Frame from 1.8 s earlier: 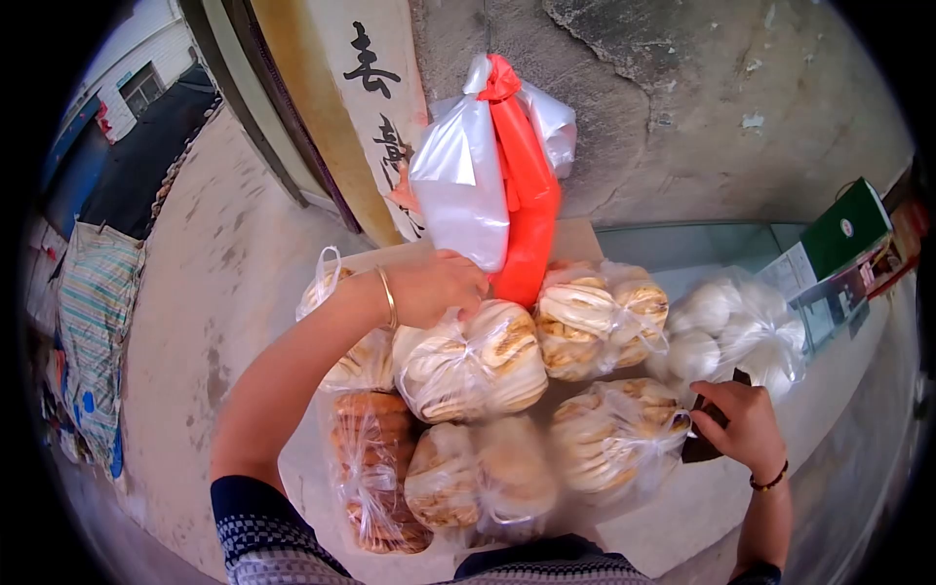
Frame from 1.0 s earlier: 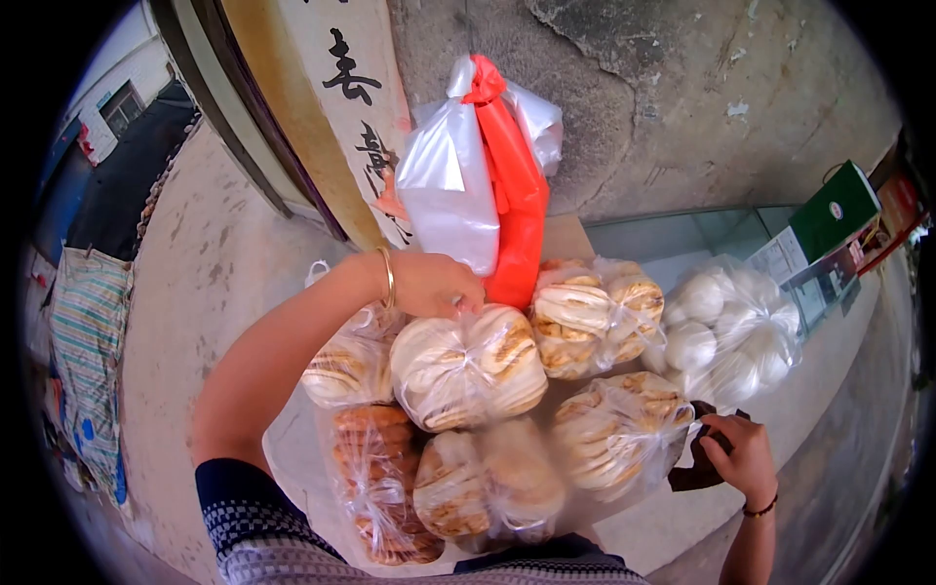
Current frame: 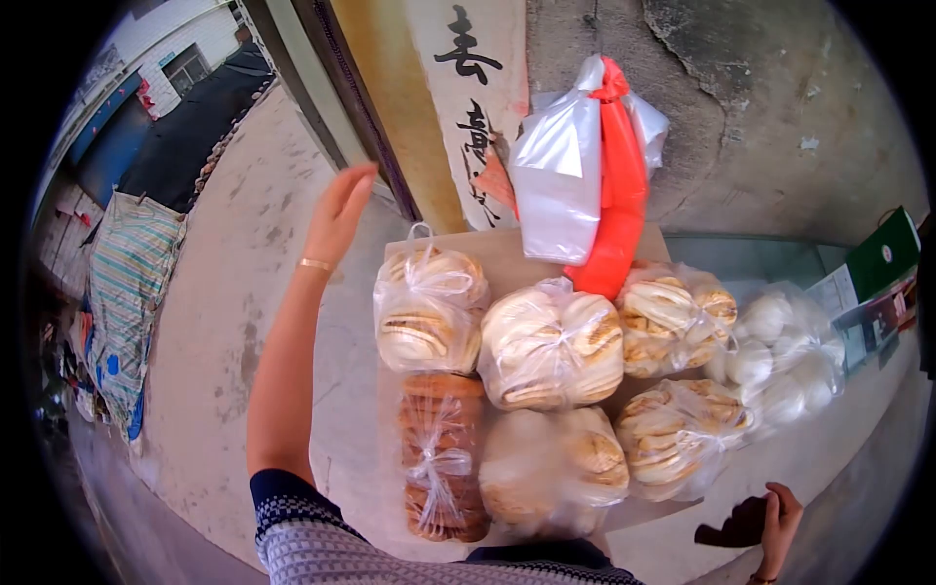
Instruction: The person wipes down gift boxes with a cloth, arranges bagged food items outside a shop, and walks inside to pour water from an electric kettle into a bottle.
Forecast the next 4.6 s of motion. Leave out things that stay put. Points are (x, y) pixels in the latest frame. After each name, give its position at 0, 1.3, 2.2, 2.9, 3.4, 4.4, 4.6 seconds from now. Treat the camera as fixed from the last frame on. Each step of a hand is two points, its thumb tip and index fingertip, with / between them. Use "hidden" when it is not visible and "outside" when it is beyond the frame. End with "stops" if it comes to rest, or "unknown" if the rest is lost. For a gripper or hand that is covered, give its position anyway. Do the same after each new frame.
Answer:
brown cloth: (739, 525) outside outside (425, 569) (418, 572) hidden hidden
left hand: (363, 182)/(371, 170) (366, 312)/(374, 306) (357, 345)/(368, 304) (407, 473)/(429, 469) (403, 484)/(427, 484) unknown
right hand: (773, 495)/(771, 488) outside outside (440, 562)/(468, 557) (417, 564)/(455, 560) unknown

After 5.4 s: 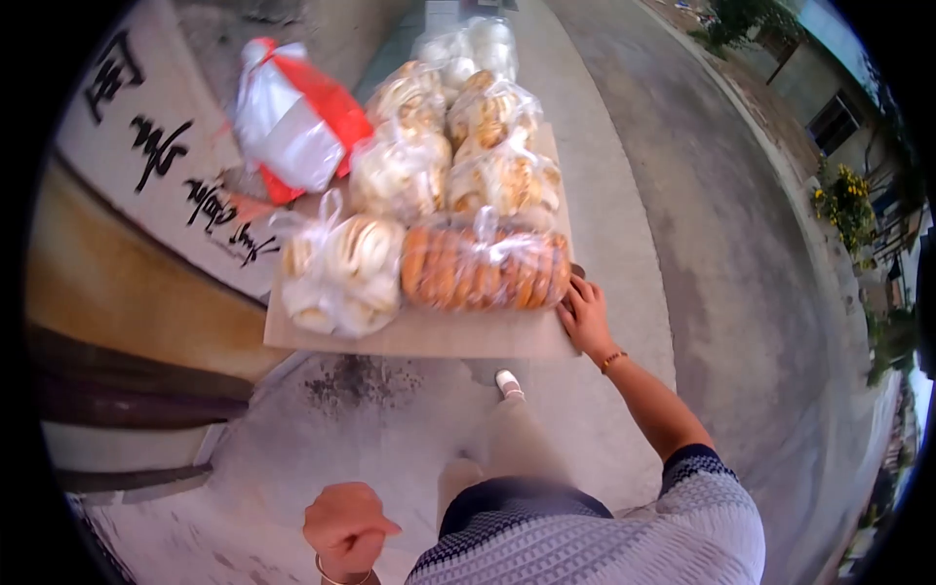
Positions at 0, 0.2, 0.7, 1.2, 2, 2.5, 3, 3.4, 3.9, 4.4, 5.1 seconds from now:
brown cloth: (575, 281) (547, 337) (347, 383) (233, 362) (246, 408) (254, 431) (247, 310) (213, 399) (176, 451) (103, 354) (109, 231)
mesh door curtain with purple trim: hidden hidden (95, 398) (95, 398) (95, 398) (95, 398) (95, 398) (95, 398) (95, 398) (59, 333) (52, 317)
left hand: (374, 516)/(387, 523) outside unknown
right hand: (562, 307)/(566, 280) (548, 357)/(550, 332) (357, 395)/(325, 388) (249, 367)/(230, 360) (272, 476)/(274, 475) (257, 429)/(257, 428) (257, 344)/(244, 312) (213, 392)/(213, 384) (170, 437)/(170, 431) (98, 341)/(98, 339) (105, 225)/(111, 213)

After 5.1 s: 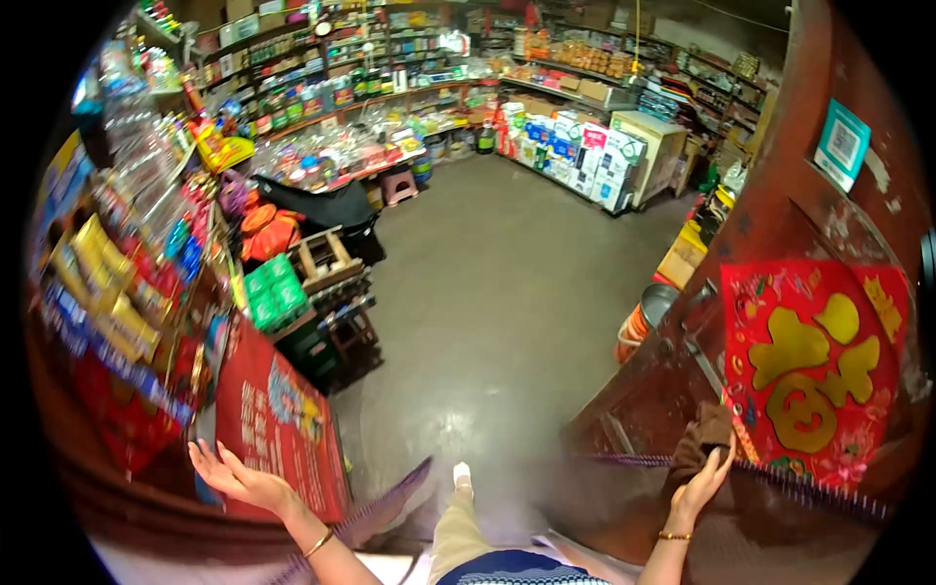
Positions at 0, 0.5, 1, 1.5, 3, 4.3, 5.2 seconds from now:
brown cloth: (699, 449) (587, 313) (587, 229) (545, 165) (612, 125) hidden hidden
left hand: (219, 452)/(192, 447) (395, 231)/(390, 218) (498, 204)/(500, 201) (543, 175)/(544, 160) (541, 153)/(539, 155) (512, 127)/(510, 129) (445, 56)/(443, 57)
right hand: (720, 448)/(732, 432) (603, 315)/(607, 304) (596, 236)/(596, 226) (554, 164)/(551, 159) (610, 123)/(611, 125) (529, 114)/(528, 116) (480, 107)/(481, 109)

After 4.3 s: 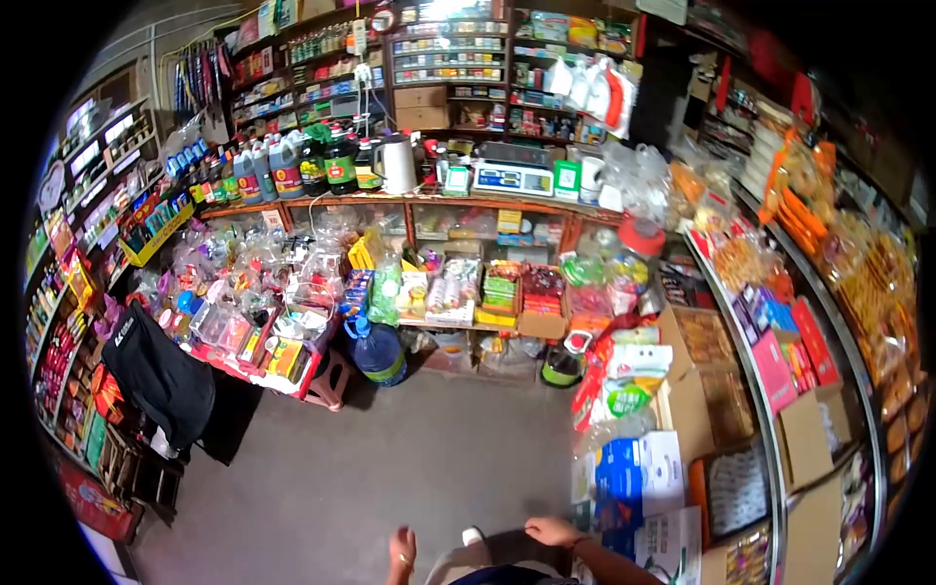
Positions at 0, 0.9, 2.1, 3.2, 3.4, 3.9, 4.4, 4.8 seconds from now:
white electric kettle with black lid: (398, 164) (398, 164) (383, 155) (315, 264) (349, 249) (389, 163) (396, 164) (399, 167)
small clear bottle: hidden (442, 164) (442, 164) (442, 164) (442, 164) (442, 163) (445, 168) (427, 132)
white bottle cap: hidden (441, 150) (441, 150) (441, 150) (441, 150) (442, 151) (444, 156) (411, 134)
left hand: (410, 535)/(406, 532) (387, 150)/(388, 149) (350, 147)/(359, 158) (295, 269)/(299, 278) (311, 243)/(318, 249) (361, 151)/(369, 162) (372, 147)/(378, 156) (370, 154)/(367, 154)
right hand: (526, 529)/(527, 526) (522, 334)/(520, 340) (471, 277)/(471, 283) (322, 220)/(318, 216) (359, 191)/(357, 184) (440, 159)/(448, 152) (440, 165)/(445, 161) (418, 129)/(421, 127)

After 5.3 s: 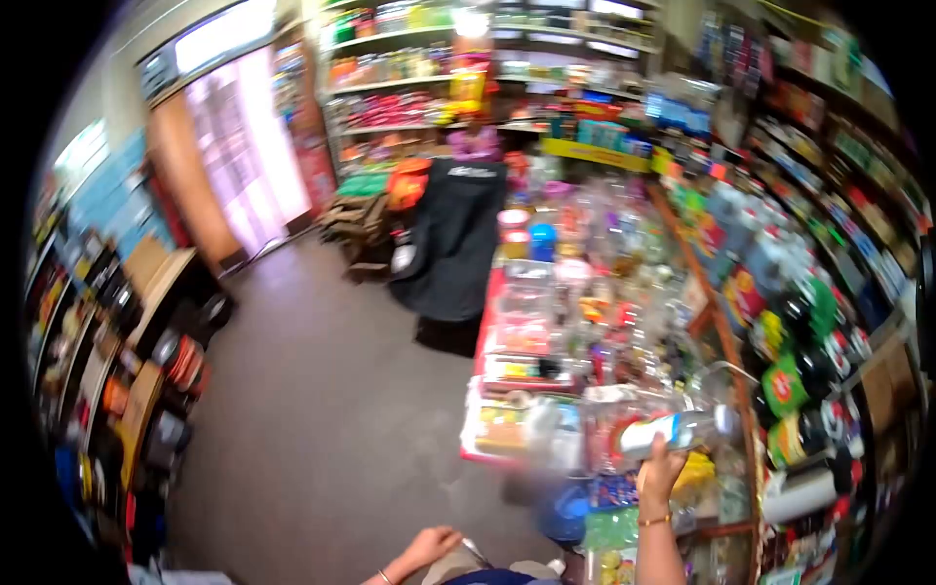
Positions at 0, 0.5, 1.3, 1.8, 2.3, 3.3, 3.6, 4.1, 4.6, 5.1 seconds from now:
small clear bottle: (673, 433) (324, 348) hidden hidden (150, 314) hidden hidden (205, 539) outside outside
white bottle cap: (632, 440) (324, 320) hidden hidden hidden hidden hidden hidden hidden (700, 577)
left hand: (462, 536)/(458, 536) (277, 424)/(283, 426) (171, 307)/(169, 303) (139, 301)/(138, 309) (121, 333)/(126, 334) (194, 391)/(197, 377) (227, 406)/(224, 397) (306, 421)/(300, 426) (377, 452)/(372, 460) (702, 574)/(693, 577)
right hand: (628, 450)/(634, 442) (310, 352)/(317, 335) (187, 330)/(185, 327) (150, 319)/(149, 312) (146, 316)/(149, 311) (143, 318)/(143, 316) (156, 385)/(156, 385) (205, 549)/(207, 558) outside outside

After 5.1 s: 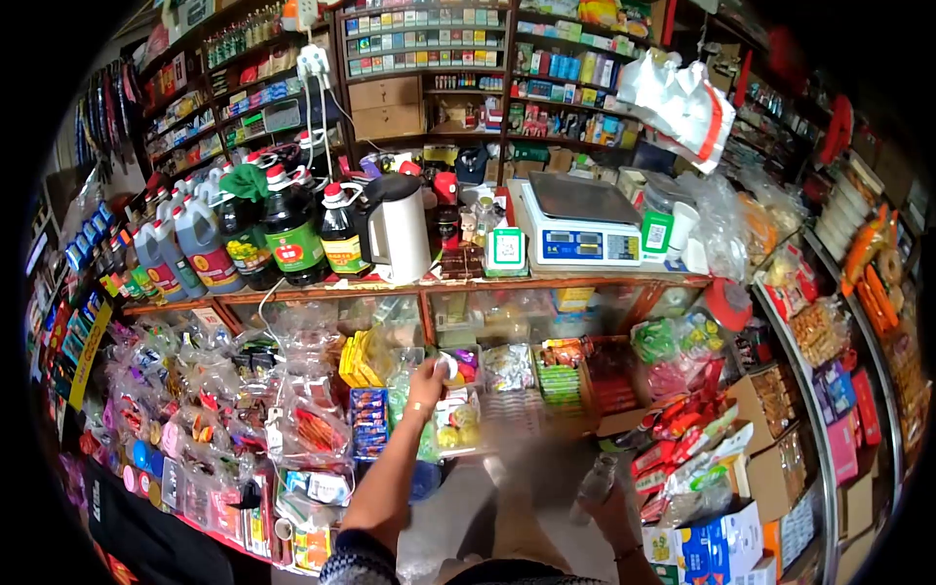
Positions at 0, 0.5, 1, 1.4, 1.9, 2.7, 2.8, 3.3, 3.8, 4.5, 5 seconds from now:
white electric kettle with black lid: (398, 228) (398, 228) (396, 224) (369, 314) (334, 482) outside outside (369, 568) (364, 556) stops
small clear bottle: (594, 488) (565, 325) (528, 275) (455, 276) (379, 428) (381, 518) (383, 516) (389, 504) stops
white bottle cap: (446, 364) (462, 260) stops
left hand: (442, 363)/(446, 372) (447, 245)/(439, 231) (372, 233)/(371, 239) (326, 338)/(297, 344) (319, 540)/(309, 564) outside outside outside outside outside outside
right hand: (578, 500)/(593, 479) (555, 334)/(561, 321) (517, 285)/(523, 268) (456, 292)/(450, 267) (393, 439)/(364, 413) (400, 520)/(364, 506) (402, 518)/(366, 504) (408, 506)/(373, 490) stops

